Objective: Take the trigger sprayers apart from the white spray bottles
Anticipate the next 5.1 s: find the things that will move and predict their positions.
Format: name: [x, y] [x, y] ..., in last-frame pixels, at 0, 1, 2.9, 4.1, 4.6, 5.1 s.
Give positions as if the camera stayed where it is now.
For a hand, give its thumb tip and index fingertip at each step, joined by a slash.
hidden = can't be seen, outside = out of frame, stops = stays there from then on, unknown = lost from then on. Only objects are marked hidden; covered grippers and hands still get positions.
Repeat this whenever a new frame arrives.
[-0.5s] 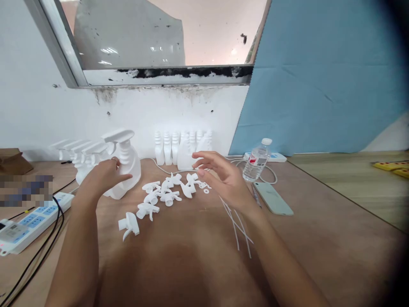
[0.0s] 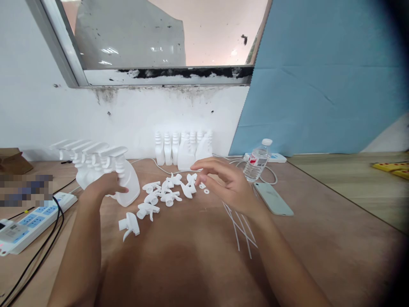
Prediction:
white trigger sprayer head: [130, 224] [130, 224] hidden [185, 207] stops
small white ring gasket: [206, 191] hidden [204, 200] hidden hidden hidden
left hand: [126, 190]/[120, 184] [127, 184]/[115, 175] unknown
right hand: [203, 176]/[193, 170] [197, 183]/[185, 179] [204, 201]/[201, 199] [198, 209]/[189, 205] stops

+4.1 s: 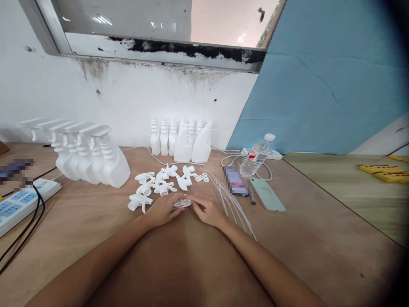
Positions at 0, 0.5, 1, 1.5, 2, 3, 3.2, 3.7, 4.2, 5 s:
thin translucent dip tube: hidden hidden hidden hidden [232, 220] [255, 196] [217, 182] [212, 187] [211, 187] [205, 180]
right hand: [194, 203]/[184, 198] [194, 205]/[185, 201] [193, 204]/[185, 199] [194, 204]/[184, 197] [216, 194]/[220, 199] [224, 178]/[221, 173] [202, 188]/[198, 187] [193, 195]/[190, 196] [193, 195]/[190, 197] [188, 197]/[185, 200]

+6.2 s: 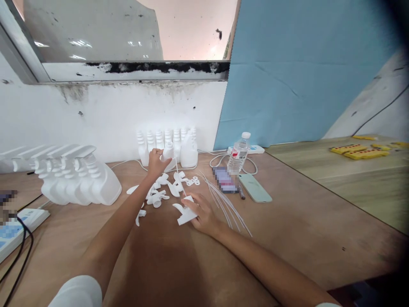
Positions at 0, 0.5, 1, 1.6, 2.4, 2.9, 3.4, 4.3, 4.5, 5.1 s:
white trigger sprayer head: [186, 213] [188, 238] [215, 196] [193, 146] [178, 161] [158, 168] [160, 171] stops
white plastic bottle body: [167, 153] [143, 157] [141, 160] [173, 175] [172, 201] [157, 210] [157, 212] stops
thin translucent dip tube: [178, 177] [162, 193] [179, 184] hidden hidden hidden hidden hidden hidden hidden
left hand: [170, 158]/[166, 150] [144, 161]/[142, 152] [142, 169]/[147, 161] [176, 186]/[170, 175] [176, 188]/[167, 183] [153, 167]/[154, 163] [155, 171]/[156, 167] [157, 172]/[157, 167] stops
right hand: [189, 211]/[182, 201] [183, 234]/[180, 224] [204, 200]/[205, 190] [185, 159]/[184, 153] [177, 168]/[174, 166] [166, 181]/[158, 179] [159, 187]/[159, 177] stops

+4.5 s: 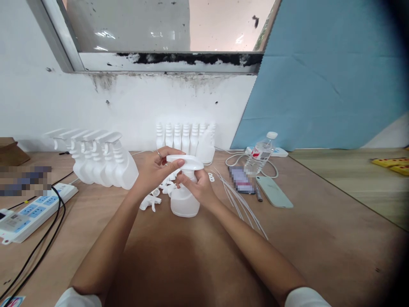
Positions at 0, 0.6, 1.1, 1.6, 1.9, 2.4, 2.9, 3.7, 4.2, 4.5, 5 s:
white trigger sprayer head: [186, 162] [187, 164] [187, 164] [195, 166] [196, 163] [196, 163] [114, 152] [128, 156] [127, 151] [123, 142] [122, 140]
white plastic bottle body: [185, 200] [185, 201] [186, 202] [193, 203] [193, 204] [198, 202] [135, 164] [138, 169] [139, 169] stops
left hand: [184, 161]/[183, 158] [186, 163]/[185, 159] [185, 164]/[182, 161] [175, 217]/[172, 207] unknown
right hand: [182, 175]/[181, 170] [185, 176]/[182, 170] [181, 177]/[181, 172] [192, 188]/[184, 182] [191, 186]/[182, 177] [190, 181]/[185, 170] [219, 159]/[211, 152] [215, 169]/[207, 173] [211, 170]/[204, 176] stops

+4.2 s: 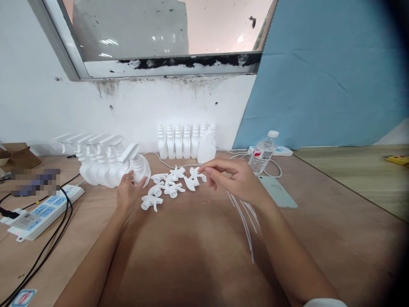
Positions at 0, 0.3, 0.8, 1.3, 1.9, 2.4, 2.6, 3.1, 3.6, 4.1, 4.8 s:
white trigger sprayer head: [129, 153] [125, 145] stops
white trigger sprayer head: hidden hidden hidden hidden [166, 177] [173, 175] [201, 207] [238, 248] [192, 200] [190, 200] [189, 202]
small white ring gasket: hidden hidden hidden hidden [206, 186] [206, 185] [206, 185] [205, 185] [205, 184] [191, 196] hidden
left hand: [145, 178]/[133, 172] [143, 177]/[132, 169] [143, 178]/[130, 172] [167, 185]/[168, 183] [163, 180]/[164, 177] [178, 171]/[178, 170] [197, 193]/[198, 200] [245, 288]/[254, 268] [192, 205]/[193, 195] [190, 205]/[191, 192] [189, 205]/[192, 200]
right hand: [206, 170]/[200, 176] [205, 171]/[200, 177] [205, 171]/[199, 177] [208, 184]/[202, 180] [209, 187]/[207, 186] [209, 186]/[207, 183] [209, 186]/[207, 183] [207, 185]/[205, 184] [206, 187]/[203, 184] [194, 200]/[190, 193] [193, 203]/[190, 200]

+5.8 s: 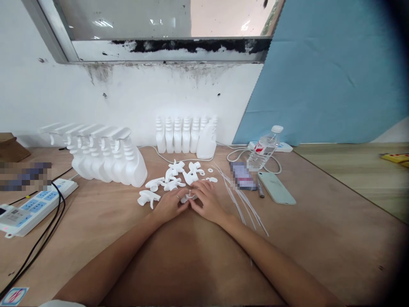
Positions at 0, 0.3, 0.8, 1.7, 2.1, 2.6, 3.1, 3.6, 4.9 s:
thin translucent dip tube: hidden hidden hidden [234, 192] [220, 169] [218, 170] [213, 171] [218, 172] [204, 168]
right hand: [192, 199]/[190, 196] [191, 200]/[186, 195] [191, 200]/[183, 195] [228, 179]/[229, 182] [204, 184]/[207, 182] [199, 189]/[199, 187] [196, 192]/[193, 194] [197, 192]/[194, 193] [194, 191]/[195, 197]

